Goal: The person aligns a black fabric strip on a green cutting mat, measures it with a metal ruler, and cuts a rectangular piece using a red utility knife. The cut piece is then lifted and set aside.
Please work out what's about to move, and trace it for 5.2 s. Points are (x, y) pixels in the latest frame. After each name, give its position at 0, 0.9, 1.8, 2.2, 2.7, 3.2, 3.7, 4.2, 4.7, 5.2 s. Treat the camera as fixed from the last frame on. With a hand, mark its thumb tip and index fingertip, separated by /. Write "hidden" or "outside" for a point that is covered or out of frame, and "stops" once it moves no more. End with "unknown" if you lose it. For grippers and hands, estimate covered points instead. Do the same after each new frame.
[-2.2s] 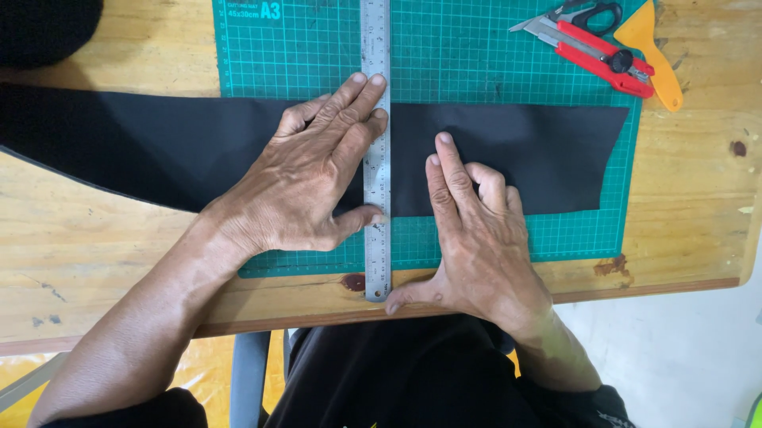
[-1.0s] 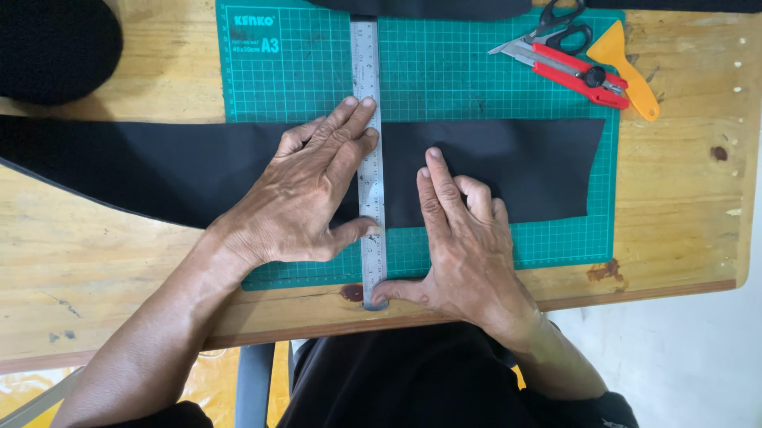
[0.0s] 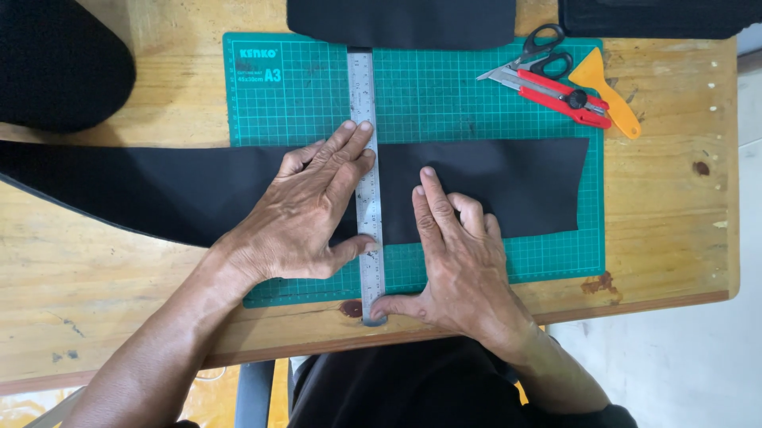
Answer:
red utility knife: (556, 96) (556, 96) (556, 96) (556, 96) (556, 96) (556, 96) (556, 96) (555, 92) (508, 185) (423, 208)
left hand: (370, 250)/(370, 156) (370, 248)/(370, 156) (368, 244)/(370, 158) (369, 248)/(373, 159) (368, 257)/(361, 169) (370, 244)/(362, 174) (371, 246)/(360, 179) stops
right hand: (368, 317)/(420, 188) (369, 316)/(418, 188) (368, 320)/(418, 187) (368, 318)/(417, 188) (365, 319)/(418, 192) (369, 321)/(419, 190) (431, 230)/(458, 162) (553, 108)/(561, 80) (505, 184)/(523, 136) (417, 197)/(415, 159)

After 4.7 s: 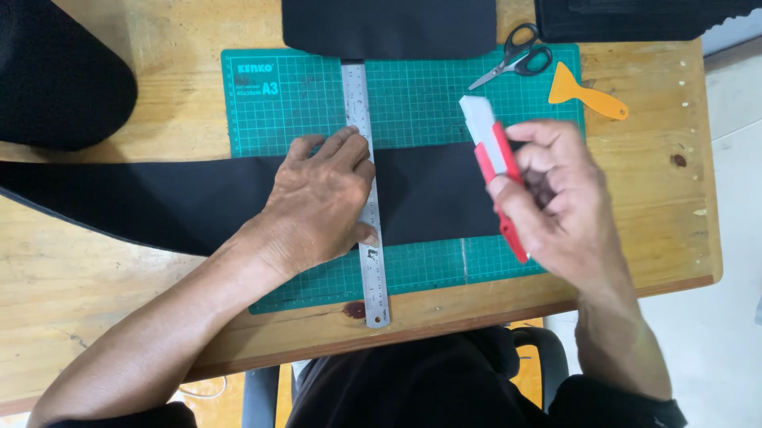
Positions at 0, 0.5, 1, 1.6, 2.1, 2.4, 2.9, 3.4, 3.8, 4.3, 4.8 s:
red utility knife: (499, 182) (419, 209) (411, 209) (406, 207) (399, 206) (389, 209) (390, 216) (401, 248) (406, 271) (413, 304) (412, 318)
left hand: (372, 241)/(358, 183) (371, 237)/(362, 185) (368, 236)/(362, 182) (368, 237)/(362, 181) (365, 234)/(364, 180) (362, 228)/(364, 180) (363, 229)/(367, 180) (372, 239)/(361, 180) stops
right hand: (496, 181)/(510, 136) (413, 199)/(409, 163) (410, 200)/(403, 165) (403, 206)/(400, 163) (383, 212)/(383, 164) (377, 219)/(383, 164) (377, 223)/(380, 170) (385, 250)/(385, 194) (386, 274)/(389, 215) (393, 306)/(395, 247) (394, 321)/(398, 260)

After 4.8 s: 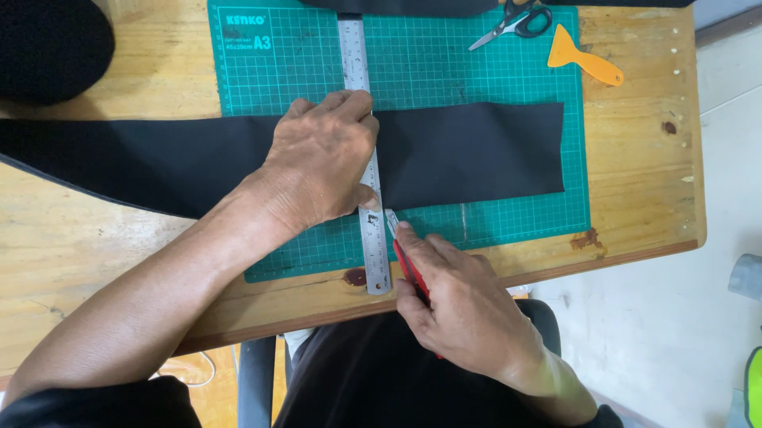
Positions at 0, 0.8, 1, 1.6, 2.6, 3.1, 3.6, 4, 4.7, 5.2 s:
red utility knife: (416, 281) (408, 177) (400, 173) (393, 175) (405, 180) (399, 175) (400, 196) (402, 221) (406, 254) (406, 267)
right hand: (398, 283)/(401, 222) (396, 173)/(398, 117) (391, 165)/(390, 114) (378, 174)/(384, 115) (392, 176)/(395, 122) (386, 173)/(385, 115) (381, 195)/(384, 136) (383, 222)/(383, 161) (387, 257)/(389, 193) (387, 269)/(388, 202)

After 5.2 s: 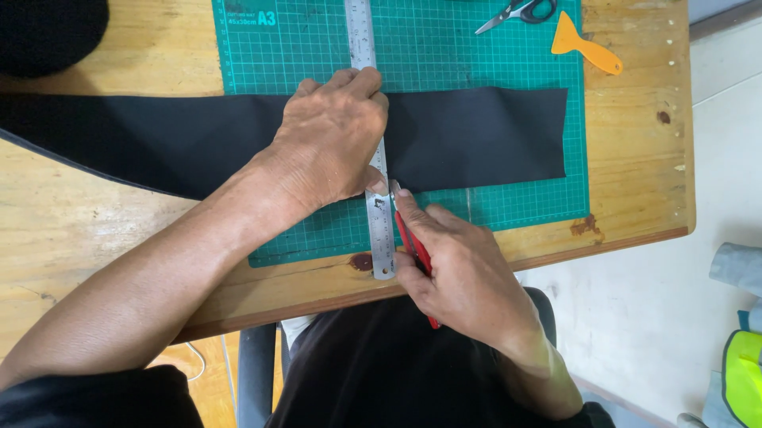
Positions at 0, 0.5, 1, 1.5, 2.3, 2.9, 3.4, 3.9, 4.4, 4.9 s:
red utility knife: (416, 251) (419, 273) (419, 161) (409, 160) (402, 159) (412, 192) (415, 231) (417, 246) (421, 271) (439, 175)
right hand: (397, 253)/(397, 186) (402, 276)/(403, 211) (407, 158)/(412, 103) (396, 158)/(402, 99) (390, 161)/(392, 104) (395, 195)/(391, 135) (399, 233)/(396, 170) (399, 250)/(396, 184) (405, 272)/(402, 209) (422, 174)/(432, 111)

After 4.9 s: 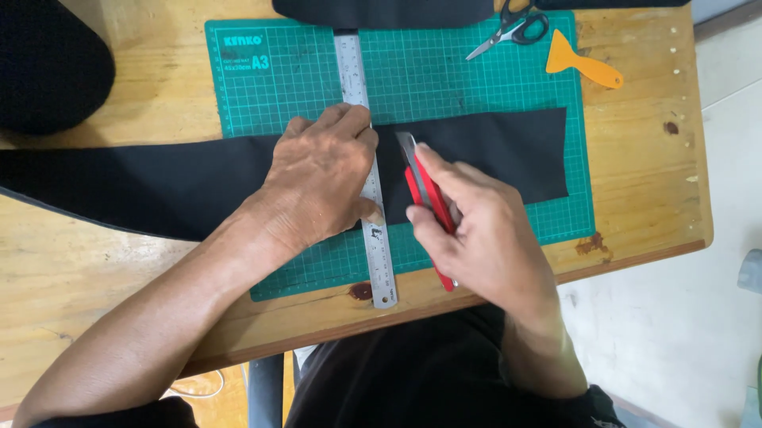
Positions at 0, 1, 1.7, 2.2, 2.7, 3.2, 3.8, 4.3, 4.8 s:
red utility knife: (429, 207) (462, 126) (505, 118) (516, 143) (568, 125) (556, 76) (600, 36) (626, 81) (724, 100)
rectangular black fabric piece: hidden (473, 161) (489, 175) (493, 199) (531, 169) (494, 134) (419, 95) (413, 62) (416, 60)
left hand: (375, 219)/(362, 152) (375, 218)/(361, 155) (376, 221)/(362, 158) (378, 222)/(362, 156) (377, 223)/(362, 161) (392, 143)/(372, 120) (316, 69)/(310, 60) (289, 41)/(278, 51) (283, 46)/(272, 43)
right hand: (412, 206)/(419, 145) (459, 145)/(453, 126) (475, 142)/(500, 139) (489, 169)/(514, 163) (532, 145)/(557, 138) (496, 96)/(510, 85) (532, 45)/(547, 34) (553, 32)/(534, 26) (501, 65)/(504, 36)

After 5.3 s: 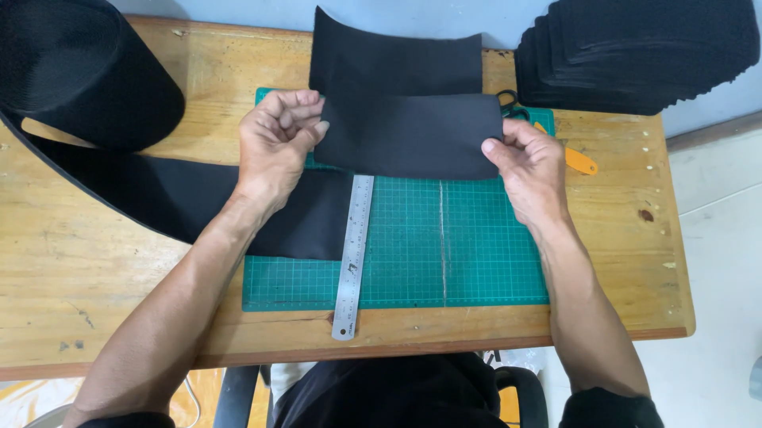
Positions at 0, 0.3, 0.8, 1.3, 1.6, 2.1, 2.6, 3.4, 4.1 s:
metal ruler: (357, 216) (357, 216) (357, 216) (357, 216) (357, 216) (372, 217) (428, 204) (380, 250) (320, 249)
red utility knife: (530, 174) (530, 174) (530, 174) (526, 156) (542, 154) (549, 164) stops
long black fabric strip: (185, 200) (185, 200) (185, 200) (185, 200) (185, 200) (185, 200) (221, 206) (286, 218) (334, 211)
rectangular black fabric piece: (410, 136) (406, 88) (396, 66) (397, 72) stops
left hand: (324, 122)/(316, 97) (309, 90)/(317, 78) (306, 55)/(315, 42) (328, 103)/(309, 77) (338, 148)/(335, 130) (333, 137)/(338, 127) (361, 211)/(346, 197) (437, 194)/(420, 168) (341, 340)/(364, 271)
right hand: (485, 141)/(486, 129) (491, 95)/(504, 95) (475, 55)/(476, 56) (506, 182)/(520, 162) (545, 173)/(551, 161) (355, 249)/(361, 226) (421, 248)/(427, 222) (428, 224)/(444, 210) (497, 212)/(500, 200)

